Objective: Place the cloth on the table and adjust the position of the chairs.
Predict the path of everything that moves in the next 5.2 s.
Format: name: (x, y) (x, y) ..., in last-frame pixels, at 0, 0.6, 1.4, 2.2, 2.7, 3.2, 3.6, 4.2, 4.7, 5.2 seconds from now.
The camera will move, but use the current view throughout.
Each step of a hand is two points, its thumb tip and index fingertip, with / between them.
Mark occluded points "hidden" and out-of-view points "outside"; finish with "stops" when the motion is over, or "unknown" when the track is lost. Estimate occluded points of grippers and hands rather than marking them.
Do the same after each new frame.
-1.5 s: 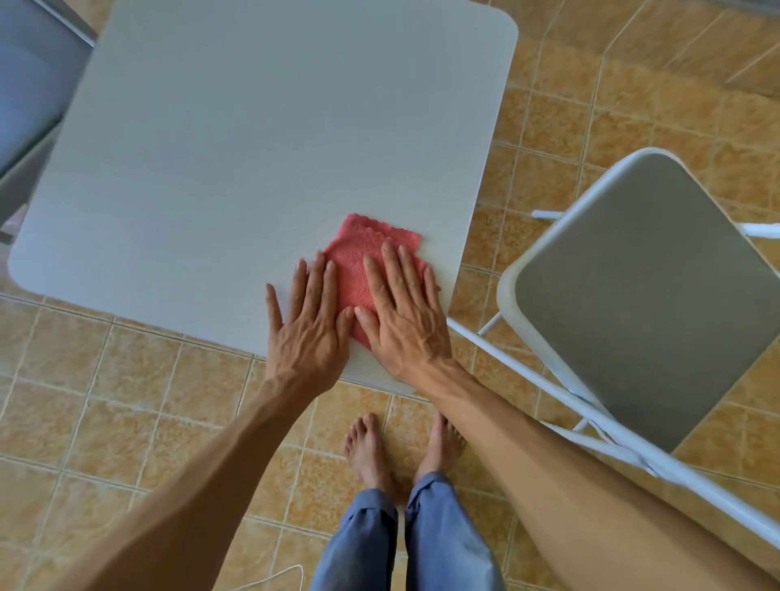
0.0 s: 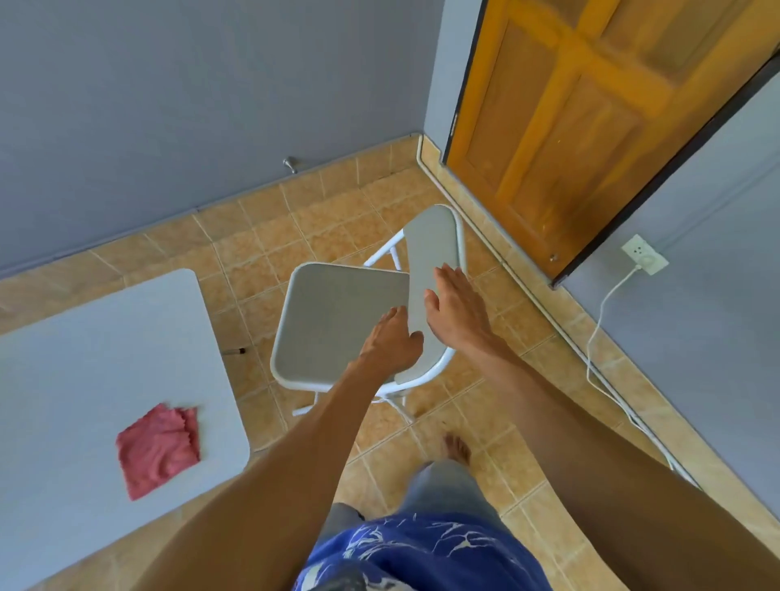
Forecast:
grey folding chair with white frame: (366, 319) (366, 322) (337, 310) (338, 315) (317, 317) (315, 323) (312, 320) (307, 318) (308, 311) (308, 311)
left hand: (417, 331)/(408, 316) (461, 328)/(426, 309) (421, 281)/(401, 282) (433, 282)/(406, 279) (404, 279)/(385, 281) (403, 282)/(387, 284) (399, 282)/(385, 284) (389, 284)/(380, 290) (262, 320)/(253, 318) outside
right hand: (429, 289)/(438, 265) (442, 287)/(463, 254) (396, 244)/(401, 218) (405, 245)/(408, 214) (374, 248)/(375, 222) (374, 250)/(375, 222) (373, 251)/(371, 227) (373, 232)/(370, 214) (261, 284)/(243, 269) outside

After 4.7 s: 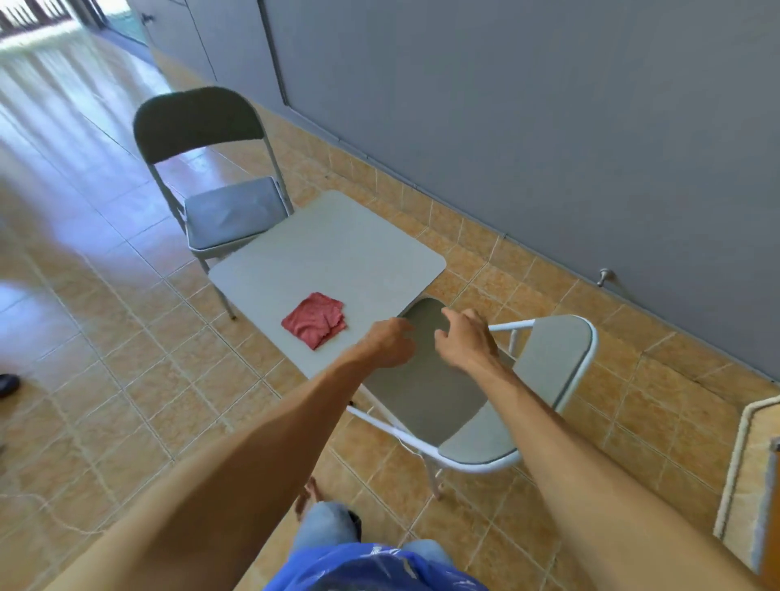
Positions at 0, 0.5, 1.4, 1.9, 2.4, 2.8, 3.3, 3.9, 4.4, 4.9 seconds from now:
grey folding chair with white frame: (223, 189) (223, 189) (223, 189) (223, 189) (223, 189) (226, 183) (233, 195) (242, 194) (242, 200) (242, 205)
left hand: (411, 343)/(412, 335) (198, 265)/(203, 254) (19, 139)/(31, 136) (40, 94)/(56, 94) (101, 81)/(115, 83) (143, 82)/(156, 88) (168, 92)/(174, 96) (169, 104)/(177, 108) (161, 115)/(167, 117) (158, 121)/(162, 124)
right hand: (440, 326)/(447, 305) (224, 252)/(237, 237) (61, 129)/(79, 127) (70, 107)/(95, 109) (109, 93)/(132, 100) (129, 94)/(154, 104) (145, 104)/(176, 113) (143, 115)/(178, 117) (131, 127)/(169, 126) (133, 134)/(156, 135)

